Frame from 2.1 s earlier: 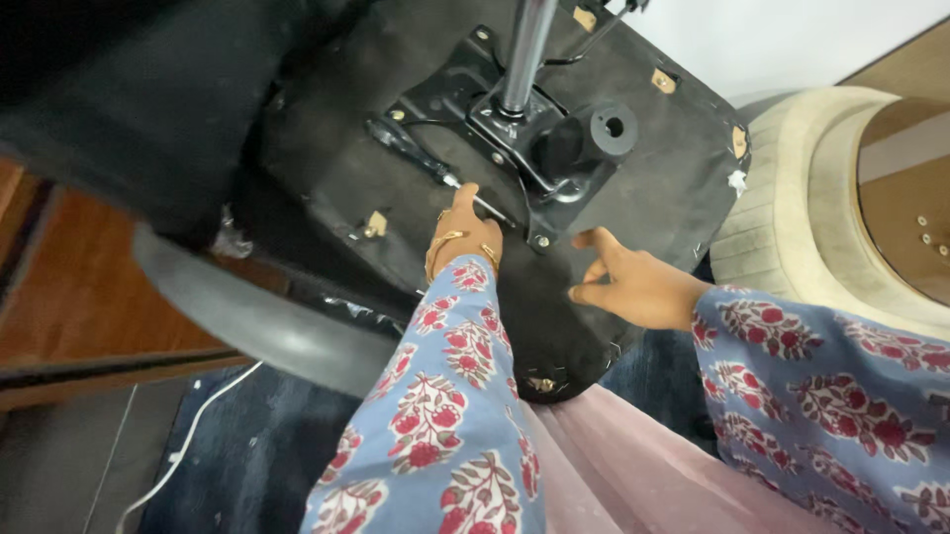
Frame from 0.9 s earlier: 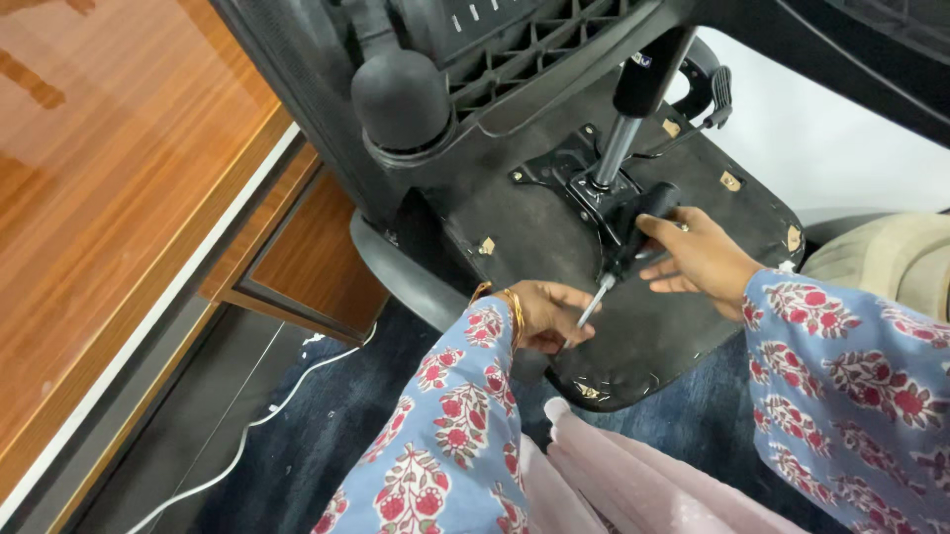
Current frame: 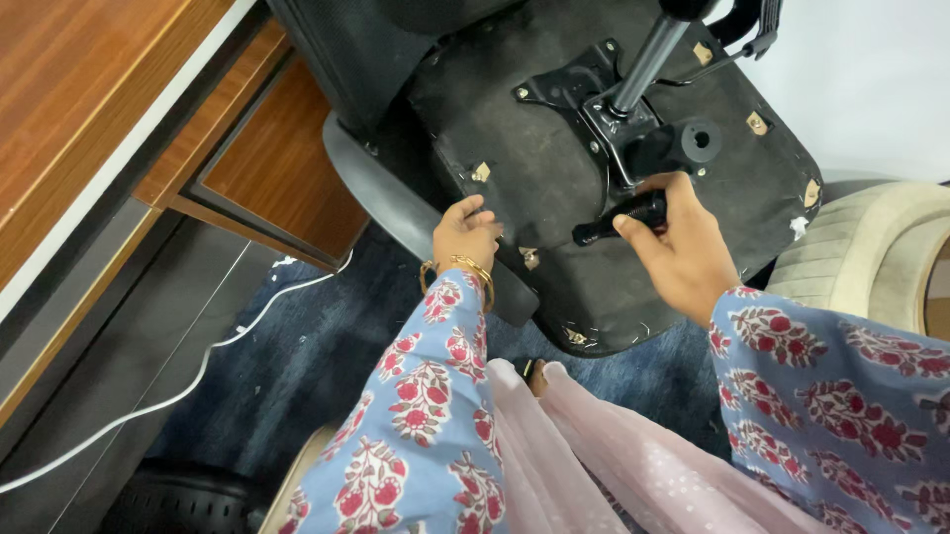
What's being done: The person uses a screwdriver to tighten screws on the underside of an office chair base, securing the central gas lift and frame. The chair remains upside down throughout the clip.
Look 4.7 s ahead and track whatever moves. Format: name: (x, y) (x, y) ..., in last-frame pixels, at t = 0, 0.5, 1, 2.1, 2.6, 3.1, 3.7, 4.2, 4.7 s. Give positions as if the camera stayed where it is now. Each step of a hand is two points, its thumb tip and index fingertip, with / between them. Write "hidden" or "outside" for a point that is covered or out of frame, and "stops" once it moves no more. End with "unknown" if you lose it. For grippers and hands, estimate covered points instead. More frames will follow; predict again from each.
black-handled screwdriver: (604, 228) (595, 230) (591, 234) (565, 234) (573, 233) (582, 246) (583, 243) (582, 241) (589, 237)
left hand: (497, 229)/(481, 199) (508, 227)/(492, 202) (507, 224)/(494, 205) (517, 235)/(503, 215) (516, 235)/(503, 216) (517, 234)/(505, 217) (519, 235)/(506, 216) (519, 234)/(506, 216) (510, 232)/(498, 212)
right hand: (622, 220)/(645, 193) (609, 227)/(629, 200) (607, 230)/(627, 203) (566, 245)/(585, 217) (585, 249)/(570, 205) (601, 261)/(571, 231) (590, 247)/(591, 221) (608, 257)/(584, 225) (596, 230)/(594, 196)

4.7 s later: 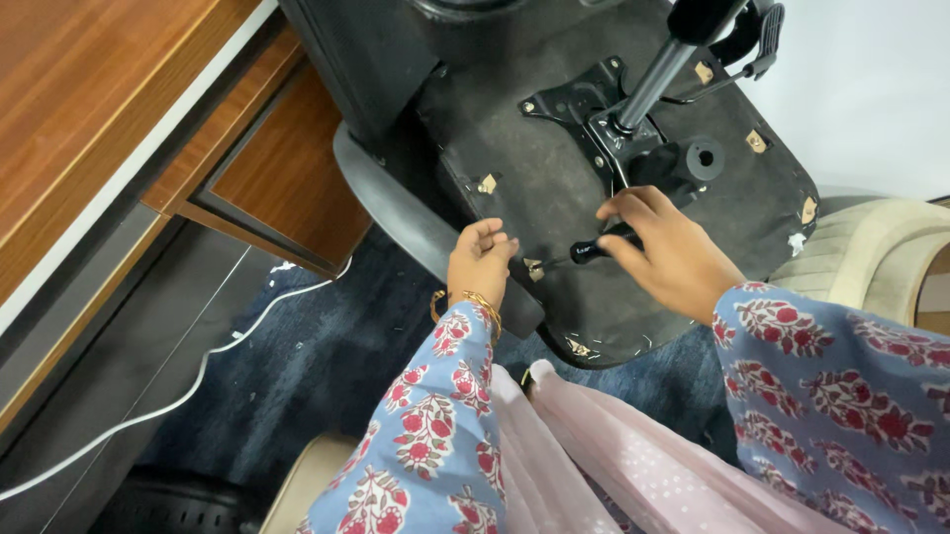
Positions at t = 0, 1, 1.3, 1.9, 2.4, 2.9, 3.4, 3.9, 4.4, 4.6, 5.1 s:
black-handled screwdriver: (594, 248) (583, 241) (583, 241) (588, 245) (586, 246) (590, 253) (591, 252) (600, 255) (601, 264) (605, 269) (604, 287)
left hand: (511, 243)/(499, 224) (513, 241)/(500, 222) (516, 240)/(502, 222) (516, 238)/(503, 222) (517, 239)/(503, 222) (514, 241)/(500, 227) (514, 242)/(501, 228) (513, 244)/(500, 231) (516, 246)/(502, 232) (518, 250)/(504, 237) (534, 264)/(514, 255)
right hand: (601, 240)/(599, 207) (585, 236)/(600, 198) (591, 262)/(597, 226) (613, 259)/(607, 212) (592, 247)/(607, 211) (609, 264)/(593, 220) (598, 247)/(604, 219) (612, 271)/(604, 220) (611, 252)/(608, 223) (617, 289)/(605, 250) (635, 309)/(611, 274)

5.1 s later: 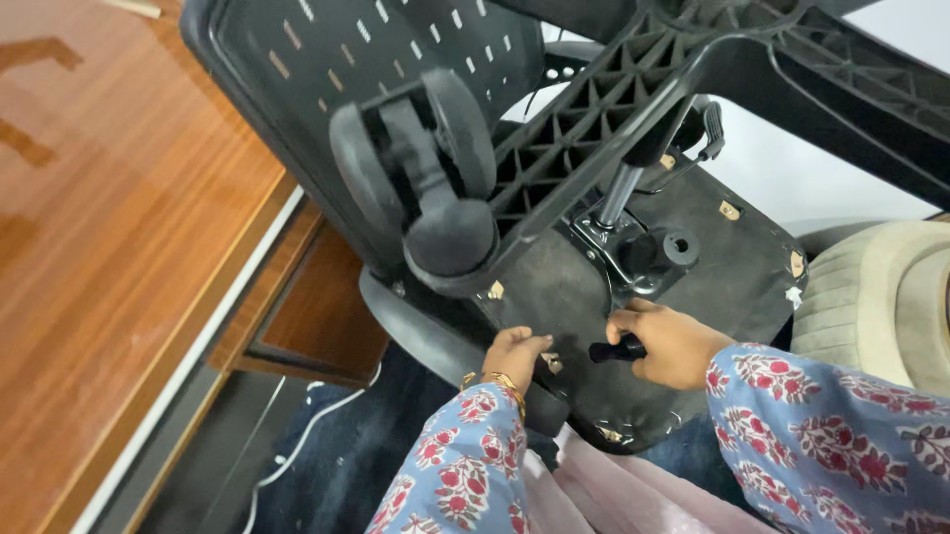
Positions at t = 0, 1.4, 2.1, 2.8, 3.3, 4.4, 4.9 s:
black-handled screwdriver: (609, 352) (613, 331) (596, 343) stops
left hand: (546, 338)/(528, 332) (626, 330)/(605, 317) (567, 323)/(563, 331) (572, 312)/(568, 316) stops
right hand: (642, 368)/(612, 338) (610, 350)/(606, 306) (600, 348)/(597, 321) (604, 356)/(596, 316) (611, 359)/(594, 319) (602, 339)/(603, 317) (611, 340)/(605, 319)

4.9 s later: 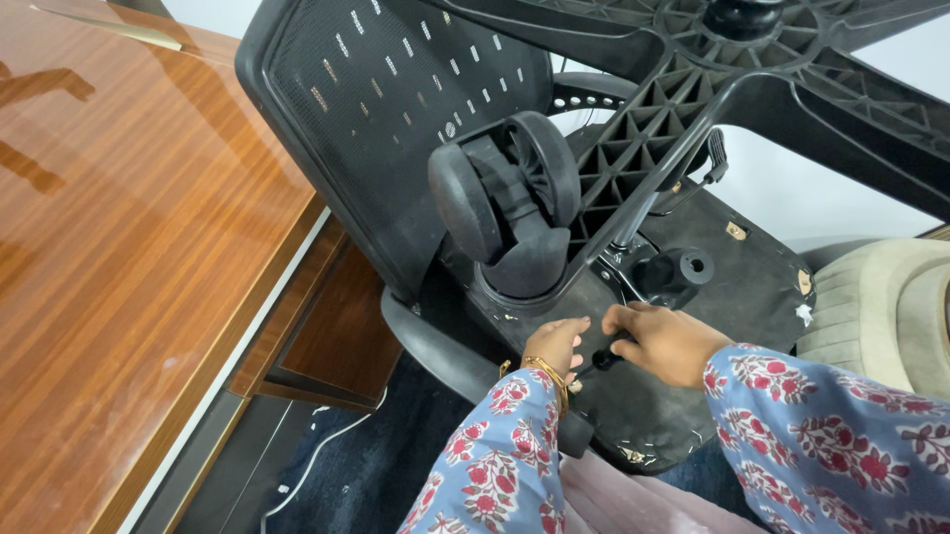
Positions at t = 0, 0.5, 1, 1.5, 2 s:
black-handled screwdriver: (606, 357) (608, 353) (593, 342) (638, 328) (746, 320)
left hand: (586, 320)/(580, 324) (586, 326)/(579, 331) (580, 329)/(576, 333) (614, 331)/(608, 336) (671, 316)/(656, 319)
right hand: (618, 351)/(612, 331) (623, 352)/(608, 331) (608, 347)/(604, 308) (654, 320)/(680, 309) (772, 315)/(796, 296)

